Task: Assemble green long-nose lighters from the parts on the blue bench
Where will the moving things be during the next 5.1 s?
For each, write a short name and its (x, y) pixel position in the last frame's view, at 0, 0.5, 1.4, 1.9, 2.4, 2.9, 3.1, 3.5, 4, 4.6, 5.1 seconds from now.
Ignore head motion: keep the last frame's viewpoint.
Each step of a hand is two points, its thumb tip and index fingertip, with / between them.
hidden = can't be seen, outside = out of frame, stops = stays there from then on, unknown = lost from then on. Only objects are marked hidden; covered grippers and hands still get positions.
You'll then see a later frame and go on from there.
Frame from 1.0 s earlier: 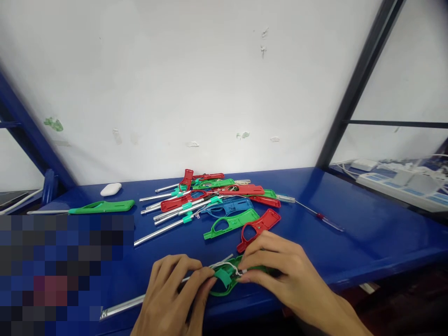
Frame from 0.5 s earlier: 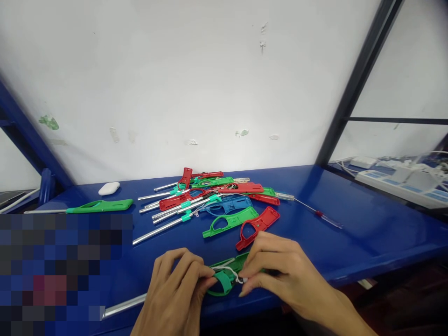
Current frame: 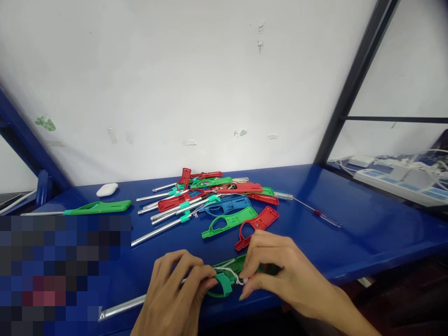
open green lighter with metal barrel and white wires: (221, 280) (220, 270) (221, 272) (221, 271) (223, 272) stops
left hand: (206, 275)/(212, 274) (208, 276)/(216, 262) (202, 273)/(215, 265) (197, 275)/(214, 263) (215, 290)/(218, 263) (212, 287)/(224, 264) (213, 286)/(224, 265) (211, 288)/(223, 267) stops
right hand: (235, 298)/(243, 290) (233, 280)/(236, 274) (234, 279)/(234, 274) (235, 276)/(232, 270) (238, 277)/(233, 276) (243, 274)/(233, 274) (244, 277)/(235, 271) (246, 275)/(236, 270) (247, 275)/(235, 271) stops

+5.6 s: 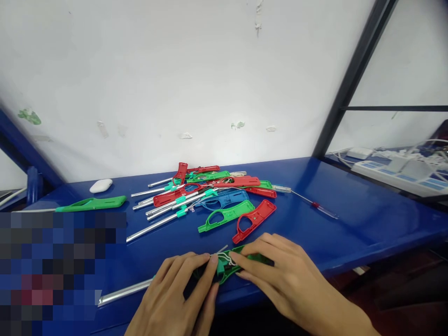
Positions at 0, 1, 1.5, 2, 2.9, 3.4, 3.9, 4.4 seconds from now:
open green lighter with metal barrel and white wires: (221, 266) (219, 265) (214, 265) (216, 277) stops
left hand: (203, 280)/(219, 259) (202, 278)/(220, 257) (182, 278)/(186, 258) (196, 278)/(199, 254) (198, 278)/(210, 264) (199, 278)/(210, 270) stops
right hand: (243, 273)/(229, 258) (244, 268)/(230, 264) (232, 296)/(215, 246) (232, 302)/(219, 269) (235, 299)/(221, 276) (236, 299)/(220, 279) (236, 302)/(217, 276) (238, 302)/(227, 283)

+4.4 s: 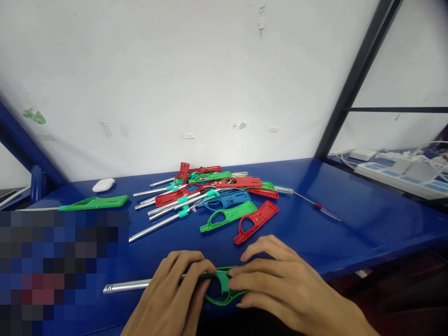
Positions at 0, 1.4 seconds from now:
open green lighter with metal barrel and white wires: (220, 281) (216, 272)
red lighter shell half: (258, 219) (277, 219)
left hand: (200, 281)/(213, 274) (199, 277)/(206, 261)
right hand: (240, 304)/(230, 284) (287, 212)/(277, 211)

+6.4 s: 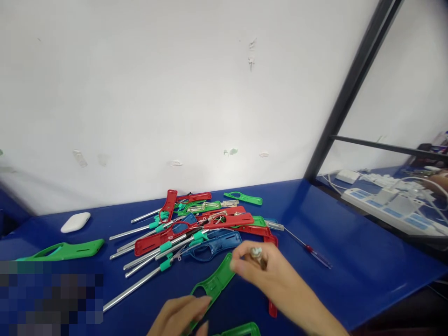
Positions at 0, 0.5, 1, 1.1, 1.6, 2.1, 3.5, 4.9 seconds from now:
clear lighter fuel tank with white valve: (258, 256) (233, 299) (227, 295) (226, 298) (217, 288) (219, 291) (255, 235) (184, 254)
right hand: (226, 263)/(232, 273) (185, 305)/(193, 315) (192, 291)/(187, 307) (191, 292)/(185, 308) (209, 301)/(199, 266) (205, 300)/(196, 298) (243, 238)/(252, 246) (181, 272)/(182, 255)

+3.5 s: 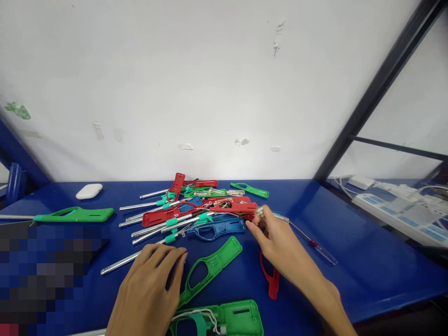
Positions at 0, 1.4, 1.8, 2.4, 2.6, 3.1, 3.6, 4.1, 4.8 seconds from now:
clear lighter fuel tank with white valve: (260, 218) (188, 229) (184, 232) (185, 232) (182, 232) (205, 228) (225, 240) (208, 263) (208, 262)
tiny lighter nozzle piece: hidden hidden hidden hidden hidden (176, 247) (185, 259) (188, 256) (188, 261)
right hand: (249, 220)/(257, 228) (184, 245)/(186, 231) (180, 247)/(181, 233) (181, 246)/(183, 232) (176, 247)/(177, 232) (176, 247)/(202, 242) (193, 256)/(219, 260) (186, 264)/(205, 284) (184, 271)/(203, 287)

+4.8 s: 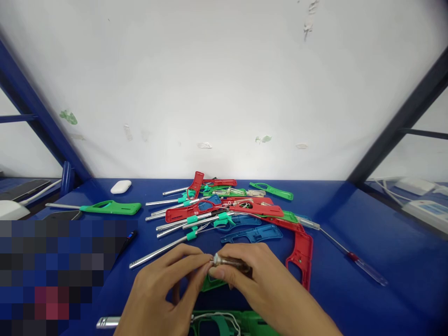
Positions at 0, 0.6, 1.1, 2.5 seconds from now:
tiny lighter nozzle piece: (211, 260) (193, 260) hidden (211, 260)
left hand: (210, 266)/(220, 261) (198, 256)/(190, 273) (209, 246)/(202, 262) (217, 251)/(211, 268)
right hand: (208, 271)/(227, 289) (207, 267)/(229, 292) (204, 272)/(227, 294) (215, 264)/(207, 262)

